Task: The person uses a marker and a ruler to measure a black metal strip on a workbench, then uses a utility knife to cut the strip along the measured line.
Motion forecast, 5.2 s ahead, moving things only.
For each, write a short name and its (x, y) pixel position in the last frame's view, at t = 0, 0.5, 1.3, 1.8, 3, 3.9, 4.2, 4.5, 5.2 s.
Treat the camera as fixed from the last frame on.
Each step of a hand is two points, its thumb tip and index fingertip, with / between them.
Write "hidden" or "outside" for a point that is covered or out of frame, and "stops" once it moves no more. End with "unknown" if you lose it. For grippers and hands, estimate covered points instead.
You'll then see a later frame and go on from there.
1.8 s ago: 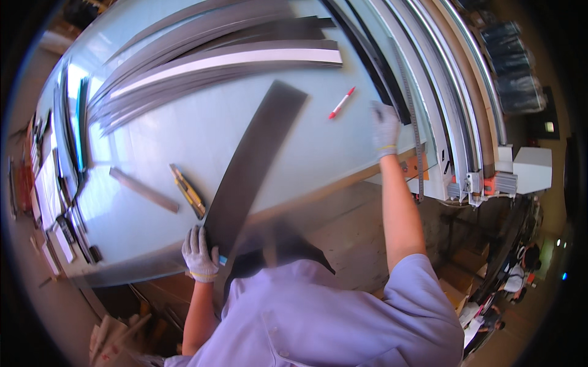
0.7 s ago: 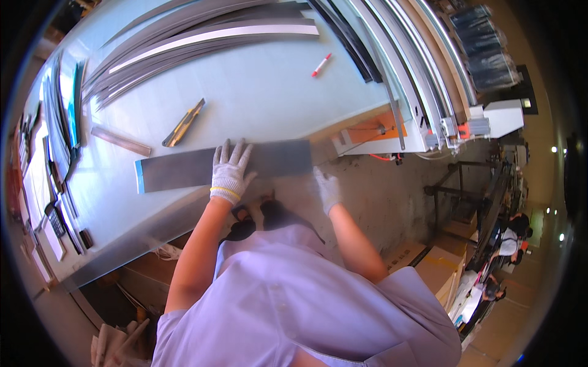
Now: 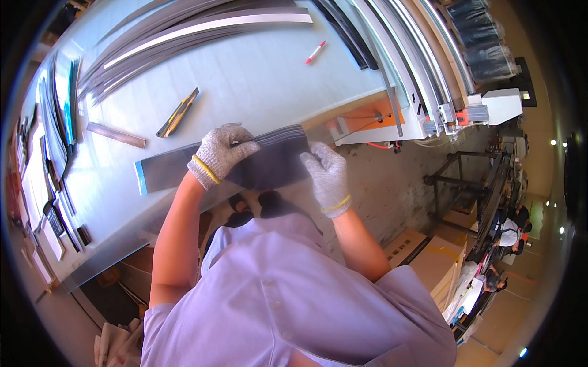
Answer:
stack of black strips with blue end: (225, 161) (220, 163) (222, 159) (228, 156) (240, 144) (245, 132) (245, 139) (239, 144) (250, 152)
left hand: (257, 147)/(250, 143) (248, 150)/(239, 144) (250, 147)/(248, 136) (260, 146)/(255, 136) (176, 181)/(155, 169) (270, 123)/(263, 116) (268, 131)/(260, 123) (261, 139)/(253, 130) (259, 142)/(249, 132)
right hand: (302, 155)/(299, 146) (298, 141)/(298, 136) (300, 129)/(305, 131) (293, 138)/(297, 123) (324, 120)/(326, 117) (342, 132)/(343, 123) (344, 130)/(342, 122) (346, 132)/(346, 127) (350, 134)/(350, 127)

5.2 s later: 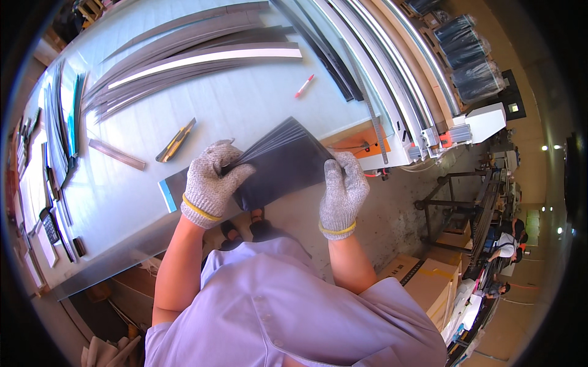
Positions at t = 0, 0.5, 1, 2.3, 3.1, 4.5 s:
stack of black strips with blue end: (241, 179) (242, 179) (237, 173) (121, 141) (183, 200) (191, 202)
long steel ruler: (367, 96) (367, 96) (367, 96) (367, 93) (357, 58) (192, 198)
left hand: (249, 170)/(240, 161) (249, 169)/(241, 161) (248, 170)/(243, 162) (51, 167)/(61, 151) (144, 242)/(147, 245) (155, 233)/(134, 222)
right hand: (329, 163)/(329, 156) (328, 163)/(327, 152) (325, 159)/(326, 156) (367, 150)/(382, 148) (363, 148)/(367, 140) (289, 172)/(280, 161)

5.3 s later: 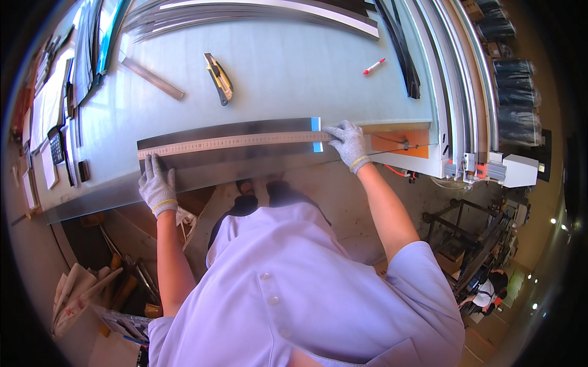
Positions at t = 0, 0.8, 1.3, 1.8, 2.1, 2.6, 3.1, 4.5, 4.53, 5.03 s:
left hand: (170, 171)/(152, 154) (170, 167)/(153, 155) (166, 166)/(155, 152) (161, 165)/(154, 153) stops
right hand: (331, 142)/(326, 129) (336, 142)/(330, 127) (338, 137)/(341, 121) (336, 137)/(343, 116) stops

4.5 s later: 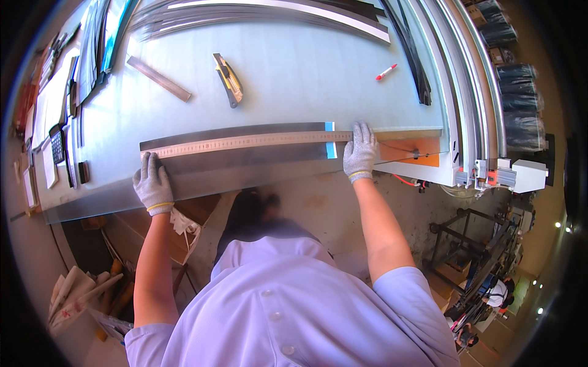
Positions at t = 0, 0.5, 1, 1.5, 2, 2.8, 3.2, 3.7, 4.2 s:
stack of black strips with blue end: (239, 149) (239, 149) (239, 149) (239, 149) (239, 150) (252, 151) (263, 144) (254, 142) (251, 144)
long steel ruler: (250, 140) (250, 141) (247, 140) (248, 143) (300, 39) (256, 41) outside (237, 112) (244, 118)
left hand: (160, 169)/(153, 153) (159, 168)/(153, 153) (161, 168)/(153, 153) (161, 168)/(143, 153) (160, 168)/(143, 155) (177, 171)/(159, 159) (190, 170)/(171, 162) (197, 175)/(187, 164) (189, 177)/(177, 163)

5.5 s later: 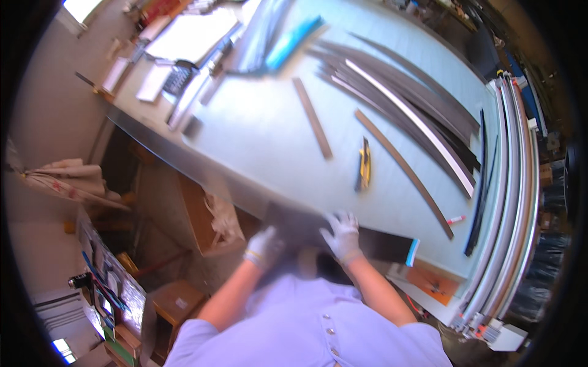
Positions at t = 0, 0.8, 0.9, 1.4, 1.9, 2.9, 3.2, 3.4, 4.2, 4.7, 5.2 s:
stack of black strips with blue end: (340, 237) (369, 142) (400, 142) (417, 199) (394, 206) (332, 209) (336, 210) (343, 214) (344, 215) (351, 212) (353, 205)
left hand: (270, 227)/(275, 233) (320, 215)/(306, 187) (315, 207)/(301, 184) (334, 219)/(336, 213) (314, 182)/(337, 183) (261, 184)/(262, 185) (265, 192)/(262, 195) (274, 195)/(268, 199) (300, 200)/(299, 176) (303, 211)/(325, 181) (310, 139)/(293, 127)
right hand: (323, 230)/(328, 216) (392, 136)/(388, 118) (447, 133)/(444, 113) (446, 217)/(441, 204) (445, 226)/(438, 206) (389, 244)/(383, 246) (392, 235)/(386, 242) (377, 208)/(380, 207) (379, 170)/(392, 155) (398, 242)/(403, 213) (418, 206)/(425, 198)

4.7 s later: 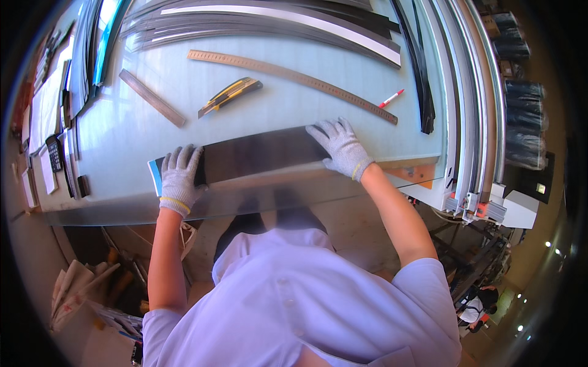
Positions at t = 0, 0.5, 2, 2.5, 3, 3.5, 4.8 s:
stack of black strips with blue end: (253, 154) (251, 146) (243, 148) (231, 147) (222, 144) stops
long steel ruler: (299, 78) (300, 77) (324, 67) stops
yellow and black utility knife: (230, 95) (230, 95) (230, 95) (230, 95) (230, 93) (376, 134) (377, 141)
short metal straightedge: (153, 98) (153, 98) (336, 132) (317, 126) (305, 132) (305, 132) (313, 132)
left hand: (200, 188)/(198, 147) (165, 114)/(148, 114) (269, 161)/(264, 135) (180, 177)/(157, 160) (167, 177)/(144, 161) (206, 150)/(194, 131) (300, 145)/(299, 114)
right hand: (325, 160)/(311, 126) (332, 105)/(337, 92) (334, 173)/(345, 160) (287, 157)/(293, 135) (228, 98)/(221, 88) (372, 140)/(384, 128) (315, 185)/(319, 168)

